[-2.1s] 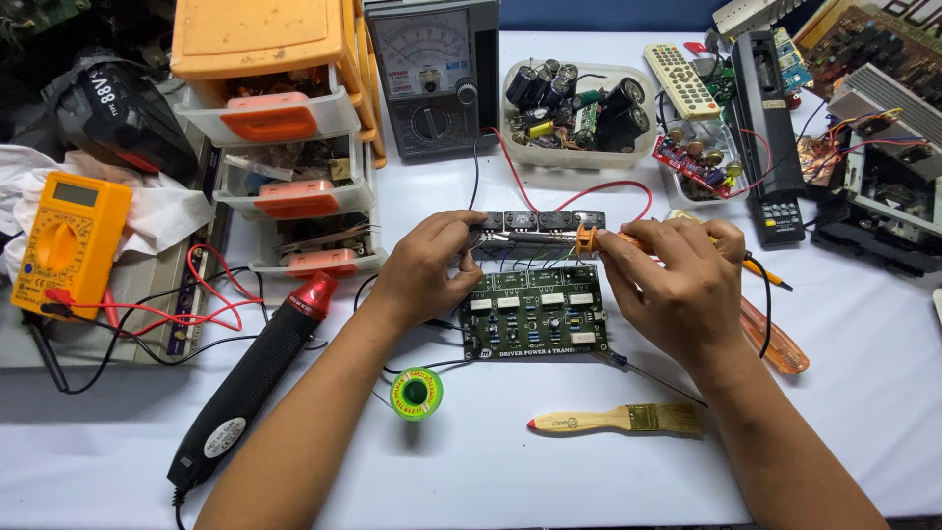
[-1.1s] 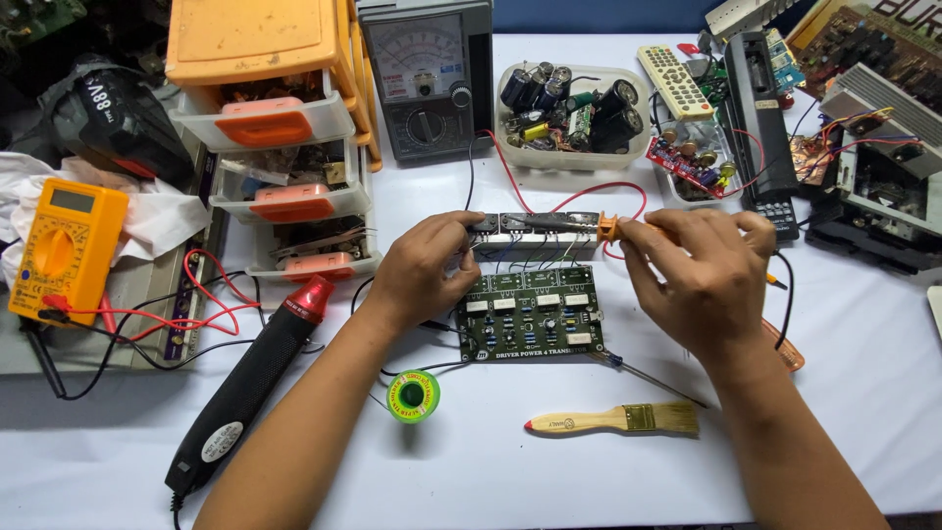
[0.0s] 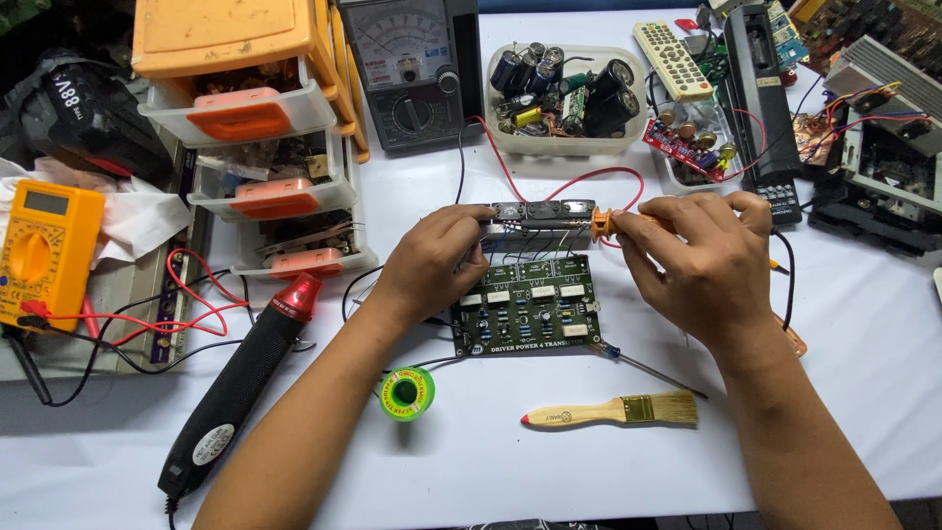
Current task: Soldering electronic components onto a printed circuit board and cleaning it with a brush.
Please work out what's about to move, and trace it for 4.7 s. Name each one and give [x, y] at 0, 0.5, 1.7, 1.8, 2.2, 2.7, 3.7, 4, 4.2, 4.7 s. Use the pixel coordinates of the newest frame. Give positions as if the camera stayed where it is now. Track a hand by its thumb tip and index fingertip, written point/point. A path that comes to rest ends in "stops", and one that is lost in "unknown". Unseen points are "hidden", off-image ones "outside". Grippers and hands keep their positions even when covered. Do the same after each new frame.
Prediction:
orange soldering iron: [601, 222] [601, 223] [608, 221] [607, 222] [608, 222] [613, 220] [617, 218] [633, 211] stops
left hand: [472, 246]/[469, 248] [474, 245]/[469, 248] [477, 243]/[474, 243] [477, 244]/[472, 244] [476, 245]/[476, 241] [473, 243]/[475, 234] [458, 229]/[445, 229] [440, 347]/[458, 295] [420, 349]/[460, 342] [416, 301]/[445, 303]
right hand: [622, 217]/[617, 220] [620, 216]/[617, 221] [628, 214]/[627, 217] [627, 213]/[625, 219] [626, 212]/[626, 219] [631, 212]/[631, 217] [632, 210]/[635, 214] [650, 206]/[650, 211] stops

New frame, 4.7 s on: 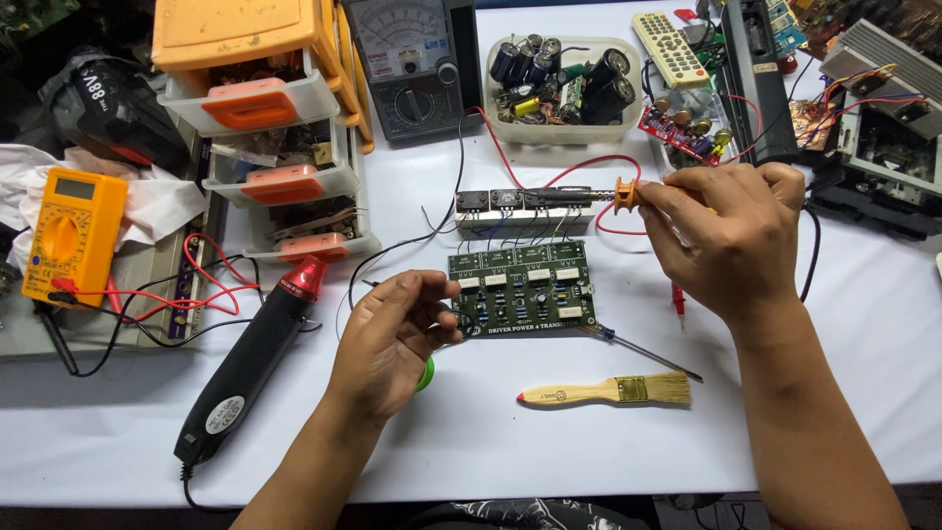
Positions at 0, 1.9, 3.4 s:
left hand: [414, 279]/[442, 282] [52, 162]/[62, 162] [532, 493]/[517, 523]
right hand: [642, 189]/[642, 194] [653, 178]/[656, 181] [647, 181]/[652, 184]

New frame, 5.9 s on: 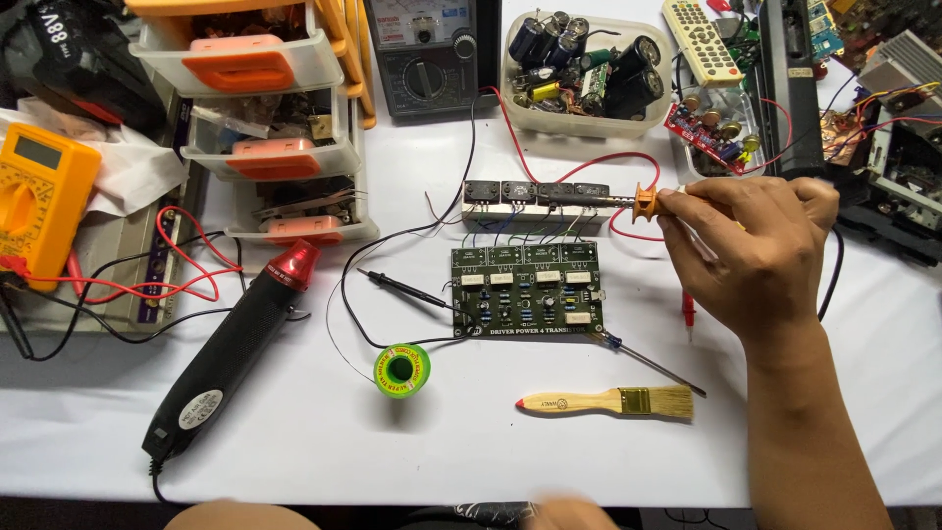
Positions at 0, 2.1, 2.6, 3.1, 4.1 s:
left hand: outside [52, 272]/outside [292, 261]/[286, 210] [420, 219]/[411, 236] [468, 202]/[457, 199]
right hand: [662, 197]/[663, 203] [649, 198]/[654, 205] [653, 195]/[656, 203] [651, 198]/[654, 199] [642, 196]/[647, 203]

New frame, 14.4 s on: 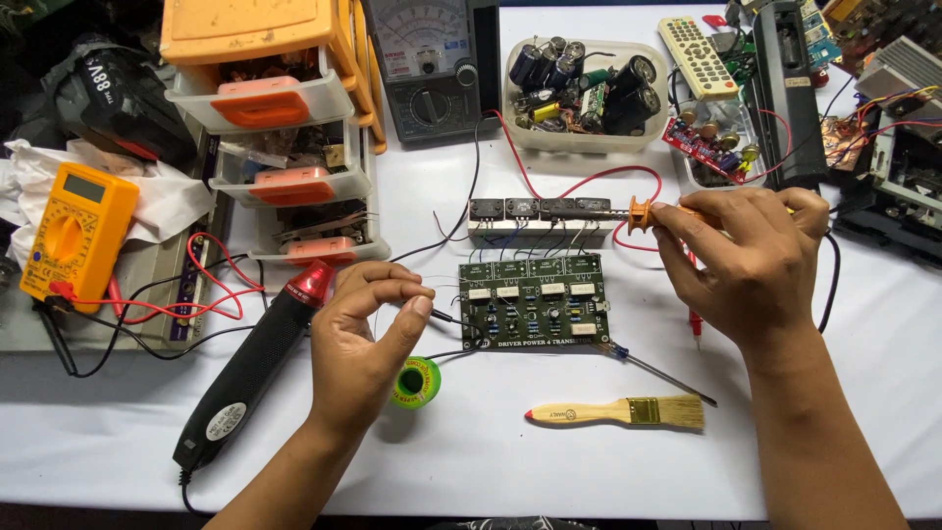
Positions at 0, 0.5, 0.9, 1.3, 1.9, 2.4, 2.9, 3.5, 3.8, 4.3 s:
thin solder wire: [430, 286] [394, 288] [395, 287] [397, 285] hidden hidden hidden hidden hidden hidden
left hand: [425, 301]/[427, 299] [310, 286]/[214, 248] [467, 302]/[454, 296] [524, 315]/[526, 339] [514, 252]/[511, 251] [479, 222]/[475, 222] [489, 227]/[491, 225] [499, 229]/[504, 223] stops

